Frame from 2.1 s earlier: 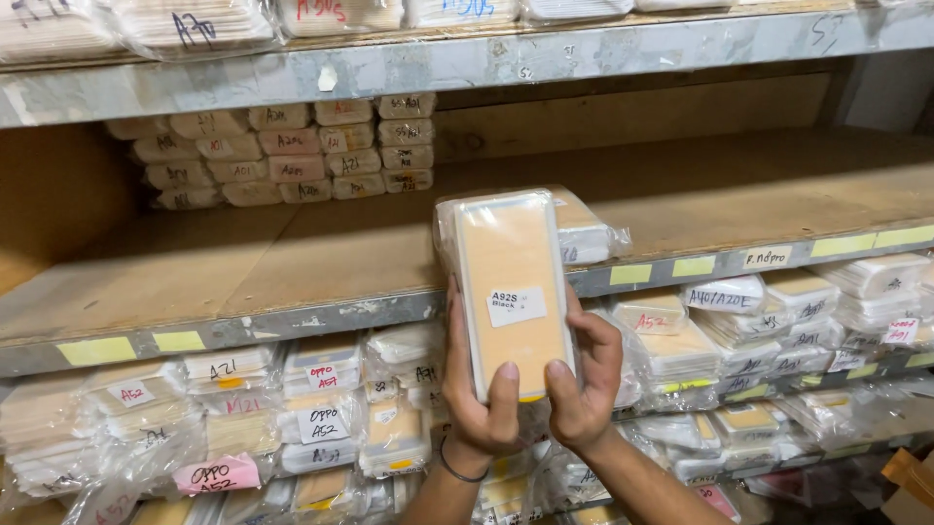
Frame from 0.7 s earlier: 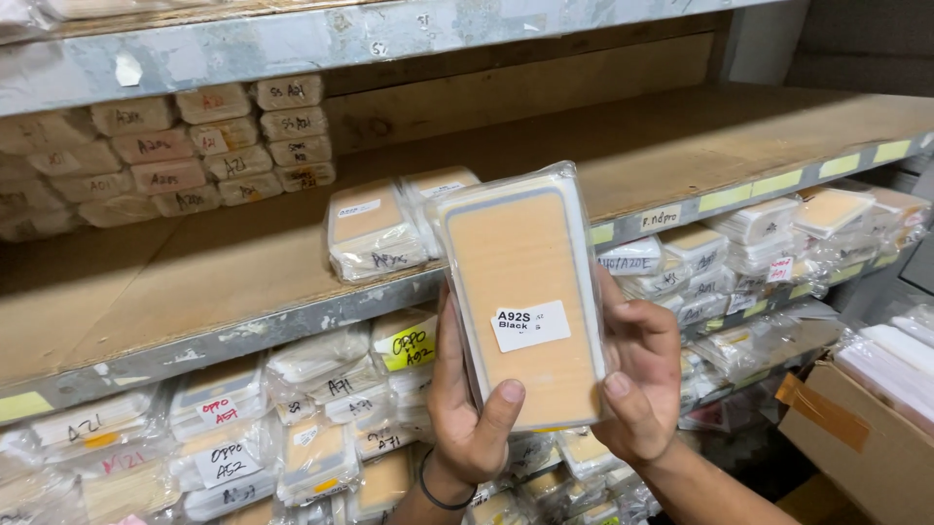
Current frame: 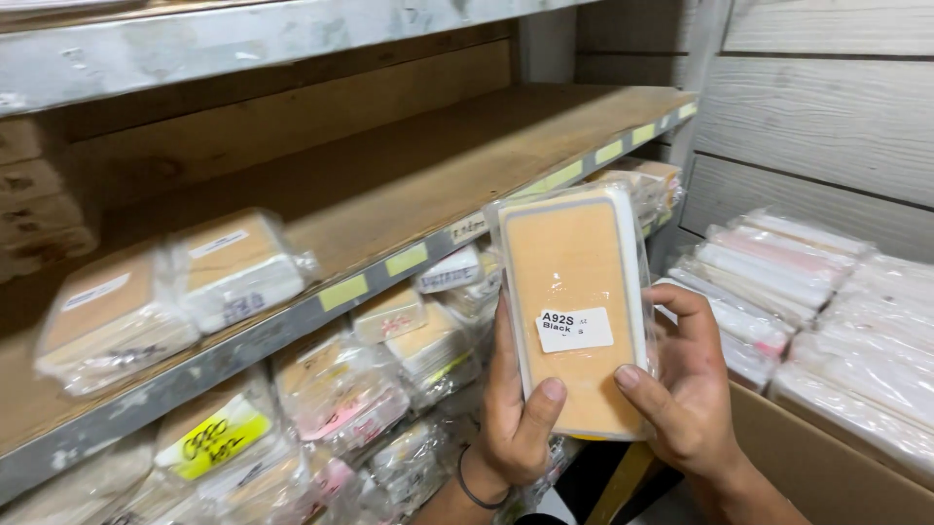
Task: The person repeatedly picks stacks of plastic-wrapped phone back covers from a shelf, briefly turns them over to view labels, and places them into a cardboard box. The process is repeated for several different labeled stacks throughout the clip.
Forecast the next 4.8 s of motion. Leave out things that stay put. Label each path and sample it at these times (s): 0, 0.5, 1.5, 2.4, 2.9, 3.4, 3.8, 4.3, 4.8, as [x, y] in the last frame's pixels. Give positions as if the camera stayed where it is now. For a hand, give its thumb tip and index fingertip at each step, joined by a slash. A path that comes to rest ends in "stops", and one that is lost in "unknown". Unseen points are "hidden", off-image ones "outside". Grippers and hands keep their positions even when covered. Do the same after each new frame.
plastic-wrapped stack of phone back covers labeled A92S: [572, 314] [845, 304] outside outside outside outside outside outside outside
left hand: [552, 385]/[506, 294] [808, 352]/[766, 270] outside outside outside outside outside outside outside
right hand: [626, 373]/[645, 297] [879, 369]/outside outside outside outside outside outside outside outside

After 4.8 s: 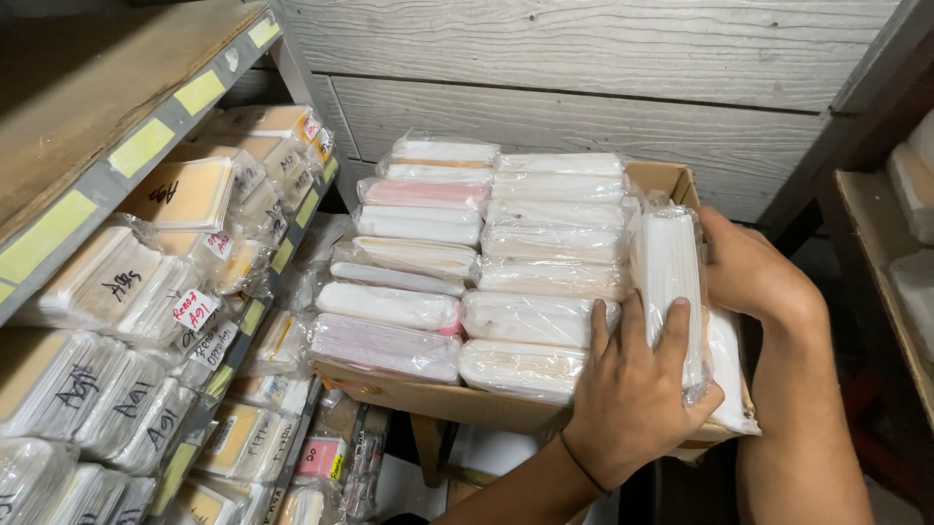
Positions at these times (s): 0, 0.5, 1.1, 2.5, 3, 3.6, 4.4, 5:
plastic-wrapped stack of phone back covers labeled A92S: [670, 289] [675, 277] [667, 281] [660, 320] [663, 327] [672, 325] hidden hidden
plastic-wrapped stack of tan and white phone back covers: [724, 362] [724, 362] [719, 318] [714, 341] [719, 344] [731, 348] hidden hidden
left hand: [717, 389]/[680, 301] [723, 358]/[680, 279] [709, 367]/[671, 293] [720, 419]/[713, 354] [742, 438]/[723, 383] [738, 439]/[733, 381] outside unknown
right hand: [676, 271]/[676, 231] [722, 237]/[710, 193] [703, 255]/[724, 236] [657, 262]/[647, 255] [665, 264]/[651, 255] [679, 263]/[667, 246] outside outside

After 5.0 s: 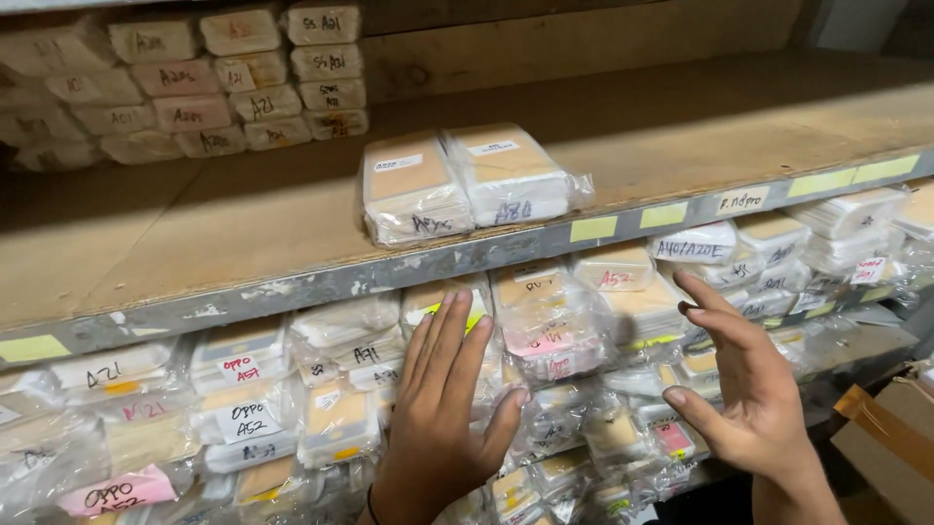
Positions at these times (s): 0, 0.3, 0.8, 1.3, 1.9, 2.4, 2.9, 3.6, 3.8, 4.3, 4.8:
plastic-wrapped stack of phone back covers labeled A80: [509, 175] [509, 175] [509, 175] [508, 168] [506, 171] [512, 185] [581, 306] [582, 326] [586, 320] [655, 318] outside
left hand: [516, 389]/[488, 327] [538, 349]/[501, 256] [504, 232]/[462, 169] [523, 157]/[462, 129] [511, 147]/[446, 129] [544, 214]/[484, 151] [570, 383]/[516, 314] [566, 395]/[499, 325] [574, 391]/[502, 315] [638, 381]/[577, 304] [906, 406]/[869, 314]
right hand: [673, 389]/[691, 320] [643, 313]/[658, 245] [559, 199]/[561, 155] [529, 146]/[535, 138] [525, 151]/[527, 136] [554, 202]/[553, 162] [618, 374]/[635, 351] [644, 402]/[651, 379] [655, 401]/[662, 378] [763, 393]/[761, 307] outside

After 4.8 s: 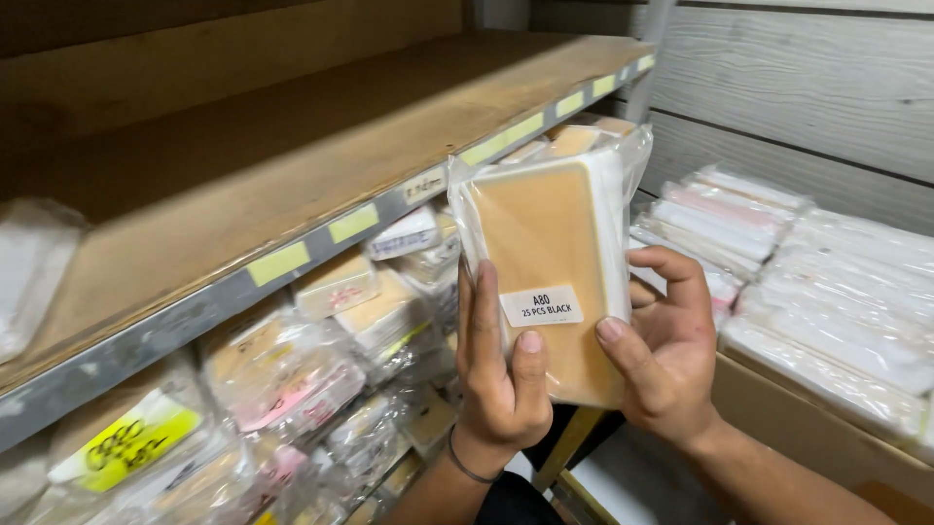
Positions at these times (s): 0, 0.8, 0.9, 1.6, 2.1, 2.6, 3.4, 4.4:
plastic-wrapped stack of phone back covers labeled A80: [552, 277] outside outside outside outside outside outside outside
left hand: [525, 341]/[484, 273] outside/[905, 144] outside/[931, 135] outside outside outside outside outside
right hand: [606, 328]/[636, 262] outside outside outside outside outside outside outside

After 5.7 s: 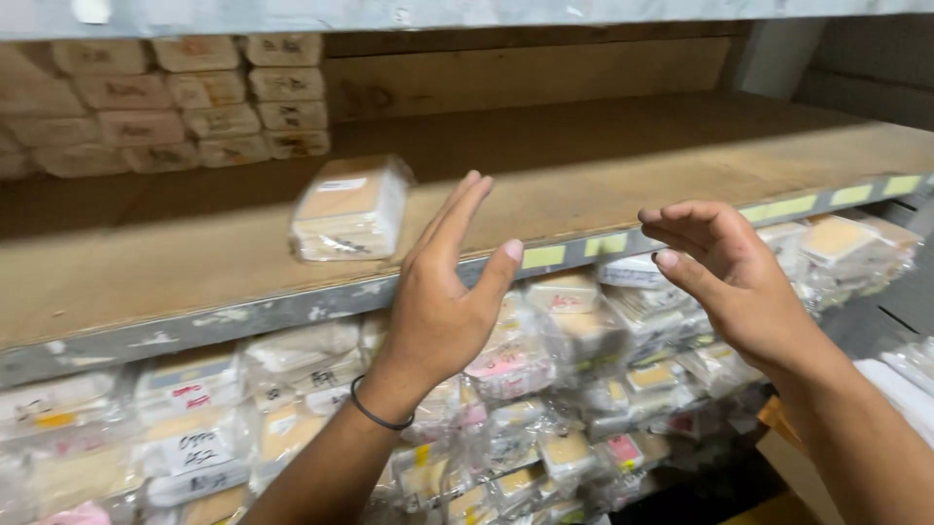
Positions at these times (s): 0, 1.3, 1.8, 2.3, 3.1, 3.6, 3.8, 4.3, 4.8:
plastic-wrapped stack of phone back covers labeled A92S: [350, 209] [353, 203] [353, 225] [393, 297] [487, 341] [585, 325] [665, 310] outside outside
left hand: [512, 244]/[487, 181] [340, 184]/[328, 183] [364, 216]/[339, 209] [398, 353]/[354, 303] [477, 450]/[414, 379] [558, 423]/[502, 345] [625, 408]/[572, 325] [873, 355]/[828, 281] outside
right hand: [666, 262]/[668, 220] [373, 194]/[380, 180] [401, 209]/[385, 200] [448, 336]/[451, 317] [551, 402]/[569, 373] [655, 397]/[682, 360] [743, 387]/[767, 345] outside outside

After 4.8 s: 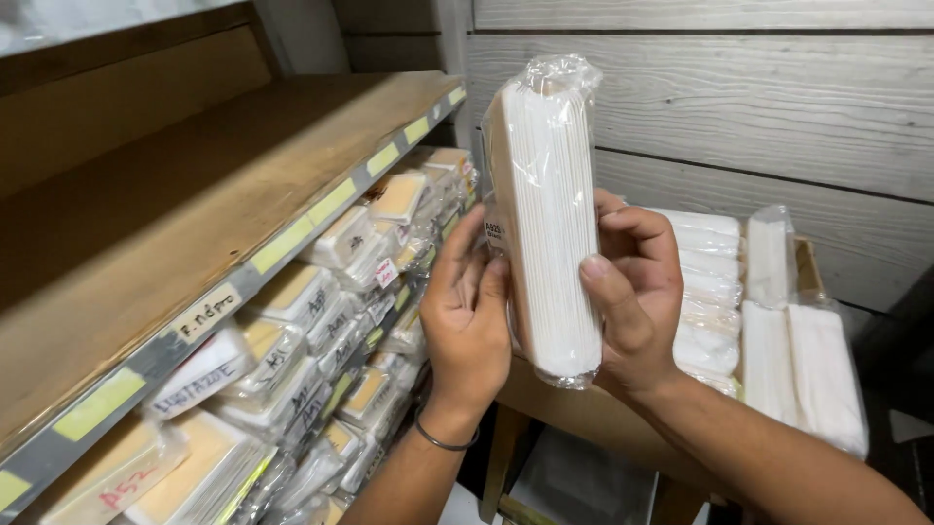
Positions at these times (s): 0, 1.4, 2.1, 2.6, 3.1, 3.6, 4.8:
plastic-wrapped stack of phone back covers labeled A92S: [543, 226] [876, 183] [816, 243] [789, 250] [793, 250] [799, 253] hidden
left hand: [500, 260]/[477, 212] [859, 201]/[860, 159] [821, 255]/[808, 223] [802, 286]/[800, 277] [799, 285]/[798, 274] [797, 268]/[790, 252] outside
right hand: [591, 268]/[607, 225] [894, 196]/[925, 183] [832, 240]/[853, 230] [812, 270]/[823, 253] [813, 276]/[815, 258] [836, 279]/[847, 268] outside

